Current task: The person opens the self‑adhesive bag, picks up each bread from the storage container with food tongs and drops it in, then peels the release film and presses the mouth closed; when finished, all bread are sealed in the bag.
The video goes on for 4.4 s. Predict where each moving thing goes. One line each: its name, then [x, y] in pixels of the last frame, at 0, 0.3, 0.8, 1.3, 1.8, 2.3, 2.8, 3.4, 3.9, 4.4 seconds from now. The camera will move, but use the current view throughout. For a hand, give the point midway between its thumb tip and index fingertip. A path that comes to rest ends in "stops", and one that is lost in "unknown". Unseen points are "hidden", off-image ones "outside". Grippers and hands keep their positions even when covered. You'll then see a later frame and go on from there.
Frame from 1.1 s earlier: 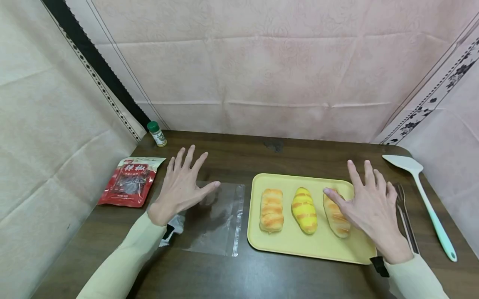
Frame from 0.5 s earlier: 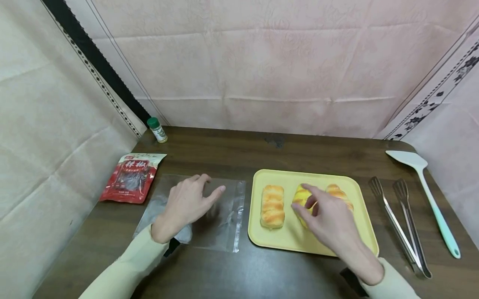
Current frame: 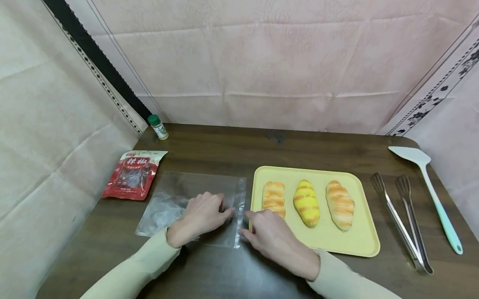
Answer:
left hand: [224, 212] [226, 216] [229, 216] [228, 216] [220, 213] [216, 210] [216, 213] [217, 203] [199, 217] [214, 218]
right hand: [241, 226] [238, 234] [237, 240] [237, 239] [235, 225] [229, 225] [226, 224] [222, 227] stops

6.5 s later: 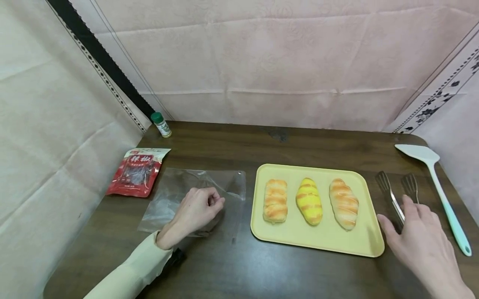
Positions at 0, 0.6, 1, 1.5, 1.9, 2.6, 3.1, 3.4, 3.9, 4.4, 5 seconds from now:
metal food tongs: [407, 216] [407, 216] [409, 219] [409, 217] [418, 202] [377, 203] [327, 233] [307, 234] [297, 223] [296, 221] [305, 211]
rectangular golden bread roll: [275, 200] [275, 200] [275, 200] [275, 200] [275, 200] [275, 200] [275, 200] [275, 200] [273, 191] [273, 189] [276, 179]
right hand: [392, 205] [402, 219] [414, 224] [420, 226] [425, 219] [386, 222] [334, 244] [320, 249] [311, 235] [310, 241] [323, 241]

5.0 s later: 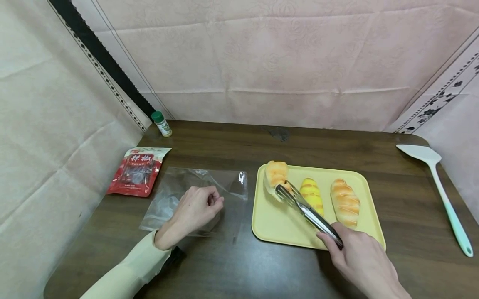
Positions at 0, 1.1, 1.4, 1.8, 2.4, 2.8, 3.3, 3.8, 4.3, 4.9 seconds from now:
clear plastic self-adhesive bag: [197, 202] [202, 202] [201, 200] [202, 199] [197, 198] [197, 178] [197, 181] [192, 170] [194, 176] [200, 176]
metal food tongs: [308, 213] [274, 223] [266, 221] [255, 220] [253, 221] [245, 209] [243, 205] [234, 196] stops
rectangular golden bread roll: [278, 179] [236, 204] [230, 205] [228, 207] [223, 206] [208, 188] [214, 187] [201, 176] stops
left hand: [218, 203] [218, 204] [217, 208] [220, 203] [215, 194] [228, 197] [216, 197] [214, 192] [217, 195] [202, 189]
right hand: [324, 241] [295, 241] [284, 237] [275, 234] [271, 236] [265, 225] [259, 220] [255, 213] stops

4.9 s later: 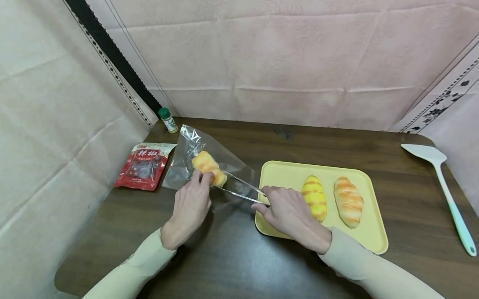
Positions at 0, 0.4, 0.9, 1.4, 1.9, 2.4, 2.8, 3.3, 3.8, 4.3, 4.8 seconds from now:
clear plastic self-adhesive bag: [205, 170] [202, 172] [205, 175] [206, 177] [207, 171] [204, 172] [204, 179] [202, 182] [204, 183] stops
metal food tongs: [240, 189] [237, 186] [239, 189] [238, 192] [242, 189] [239, 185] [236, 186] [242, 190] [266, 207] [320, 225] [346, 236]
left hand: [207, 184] [220, 192] [217, 190] [209, 194] [198, 195] [211, 199] [207, 195] [215, 183] [219, 189] stops
right hand: [258, 204] [250, 200] [252, 204] [251, 206] [253, 203] [250, 198] [250, 200] [255, 202] [283, 225] [333, 252] [356, 261]

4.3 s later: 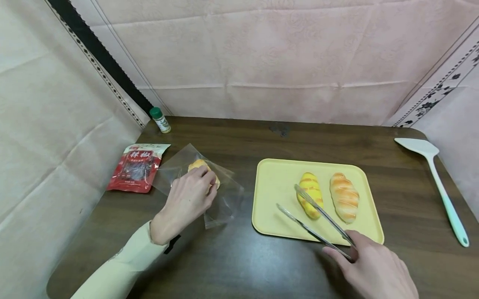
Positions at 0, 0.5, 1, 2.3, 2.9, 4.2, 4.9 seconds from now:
clear plastic self-adhesive bag: [198, 184] [200, 187] [200, 188] [200, 190] [199, 191] [201, 195] [198, 195]
metal food tongs: [317, 223] [342, 232] [340, 230] [341, 227] [309, 232] [252, 202] [233, 191]
yellow striped bread roll: [310, 195] [310, 195] [310, 195] [307, 191] [263, 206] [212, 186] [194, 179]
left hand: [213, 186] [215, 186] [216, 187] [217, 187] [216, 187] [226, 194] [230, 197]
right hand: [330, 248] [353, 256] [350, 254] [350, 246] [334, 259] [268, 219] [242, 206]

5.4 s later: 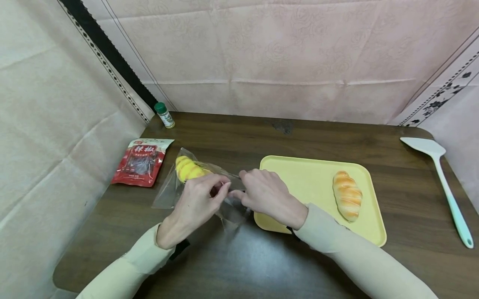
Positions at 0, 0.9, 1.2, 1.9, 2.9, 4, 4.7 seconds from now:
metal food tongs: [231, 183] [263, 195] [282, 200] [342, 220] [384, 245] [378, 238] [378, 237]
yellow striped bread roll: [190, 172] [196, 170] [201, 175] stops
left hand: [227, 186] [221, 171] [217, 164] [219, 176] [219, 197] [212, 203] [212, 199]
right hand: [238, 195] [281, 212] [299, 222] [358, 247] [396, 268] [392, 264] [389, 265]

